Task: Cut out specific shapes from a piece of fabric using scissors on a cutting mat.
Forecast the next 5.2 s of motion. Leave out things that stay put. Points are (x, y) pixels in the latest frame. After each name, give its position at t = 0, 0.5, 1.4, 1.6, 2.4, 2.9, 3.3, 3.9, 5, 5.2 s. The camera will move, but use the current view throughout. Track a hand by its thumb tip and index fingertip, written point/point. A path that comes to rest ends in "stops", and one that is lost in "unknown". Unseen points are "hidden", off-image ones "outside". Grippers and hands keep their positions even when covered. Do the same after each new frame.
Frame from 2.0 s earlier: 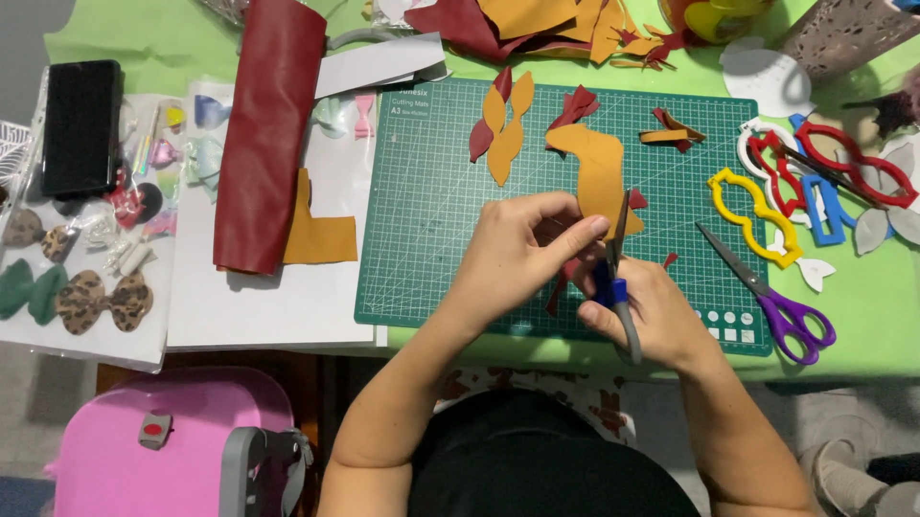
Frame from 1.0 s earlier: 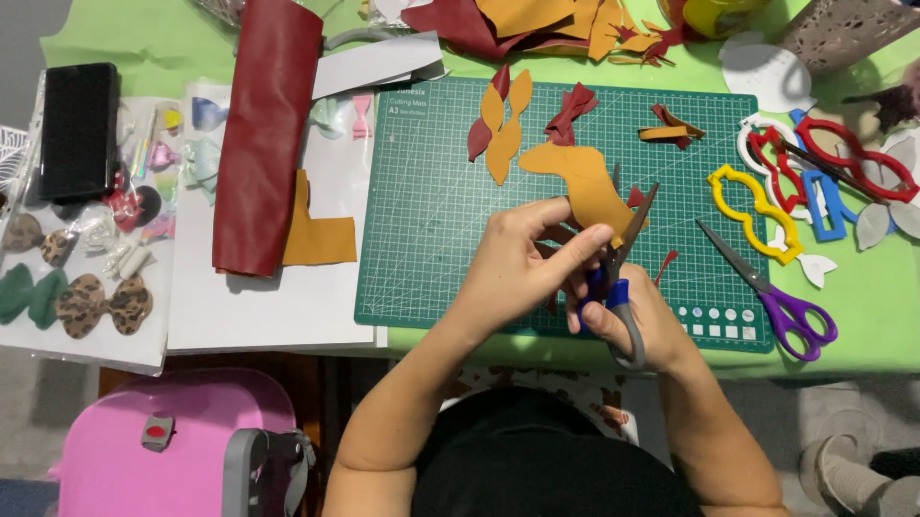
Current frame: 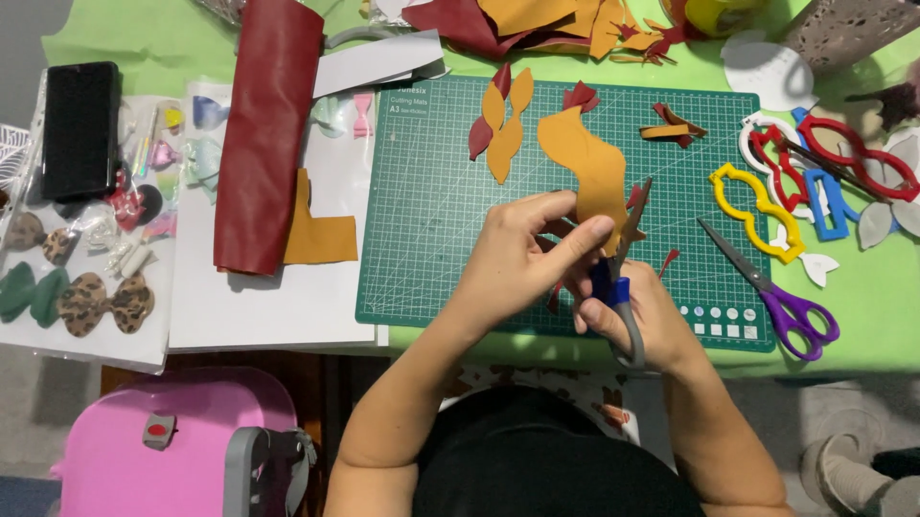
mustard fabric bow piece: (598, 184) (600, 185) (609, 180) (616, 181) (624, 193) (625, 200) (628, 207) (629, 213) (619, 226) (620, 226)
left hand: (605, 225)/(586, 248) (596, 216)/(591, 230) (604, 214)/(600, 228) (606, 218)/(601, 231) (607, 223)/(610, 230) (607, 226)/(610, 232) (610, 237)/(613, 245) (612, 247)/(609, 253) (608, 237)/(606, 245) (610, 235)/(607, 241)
right hand: (572, 313)/(578, 314) (572, 309)/(587, 324) (570, 310)/(589, 323) (575, 301)/(583, 320) (584, 309)/(594, 306) (584, 318)/(606, 323) (592, 318)/(604, 312) (591, 317)/(613, 323) (572, 310)/(587, 316) (573, 310)/(590, 318)

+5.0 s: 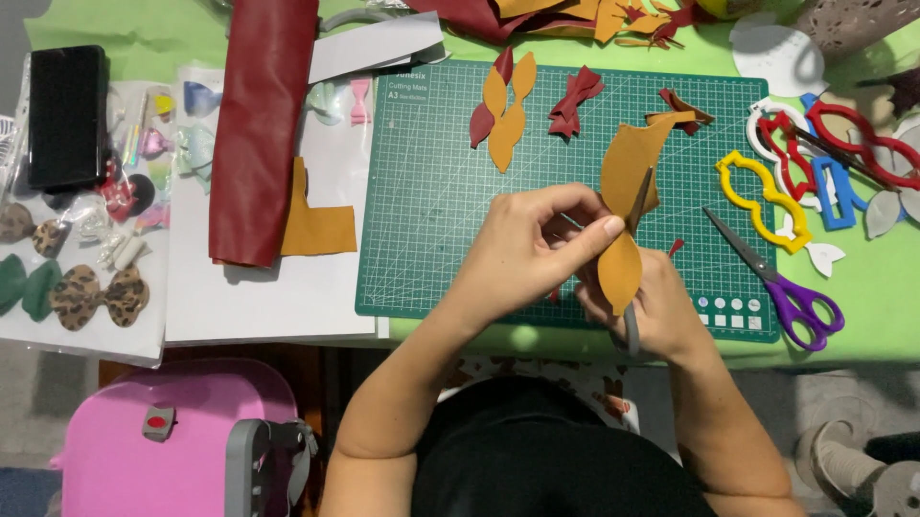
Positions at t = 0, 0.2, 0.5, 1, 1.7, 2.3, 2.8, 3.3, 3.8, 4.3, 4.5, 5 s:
mustard fabric bow piece: (624, 215) (624, 215) (616, 219) (618, 231) (613, 236) (613, 243) (612, 254) (600, 257) (595, 261) (597, 260) (597, 266) (594, 269)
left hand: (612, 226)/(610, 235) (614, 224)/(611, 231) (619, 204)/(616, 206) (619, 221)/(597, 244) (615, 209)/(592, 233) (615, 217)/(601, 233) (609, 217)/(605, 225) (612, 219)/(611, 223) (611, 218)/(612, 228) (607, 216)/(610, 222) (613, 225)/(614, 228) (610, 230)/(612, 233)
right hand: (574, 301)/(588, 307) (574, 301)/(591, 309) (573, 294)/(585, 310) (564, 309)/(569, 282) (571, 303)/(581, 308) (573, 297)/(591, 316) (575, 293)/(584, 296) (591, 299)/(617, 306) (581, 295)/(602, 301) (591, 309)/(608, 315) (592, 304)/(606, 304) (594, 312)/(614, 315)

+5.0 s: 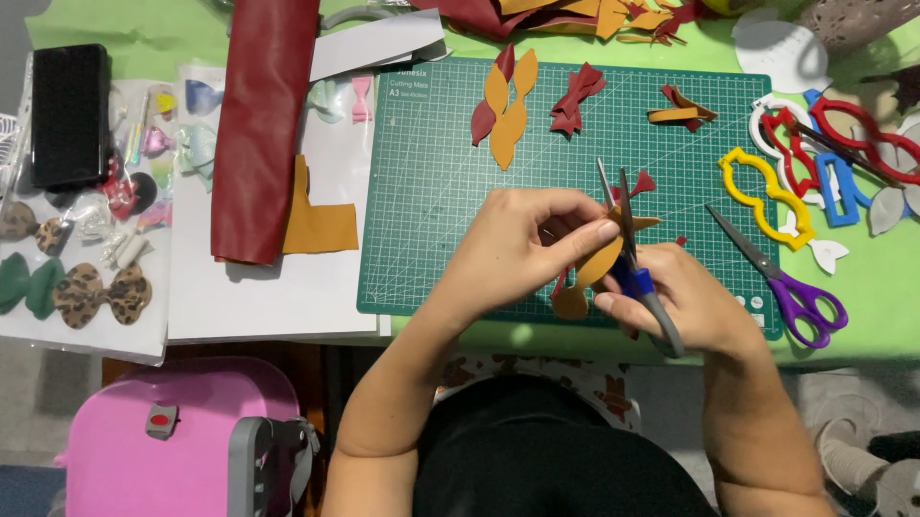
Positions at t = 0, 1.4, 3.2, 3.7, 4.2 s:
blue and grey scissors: (632, 269) (615, 249) outside stops
mustard fabric bow piece: (594, 267) (593, 265) (702, 55) stops
left hand: (609, 228)/(611, 230) (590, 207)/(601, 219) unknown
right hand: (594, 309)/(614, 313) (573, 283)/(578, 287) (827, 50)/(835, 36) (731, 153)/(750, 154) outside

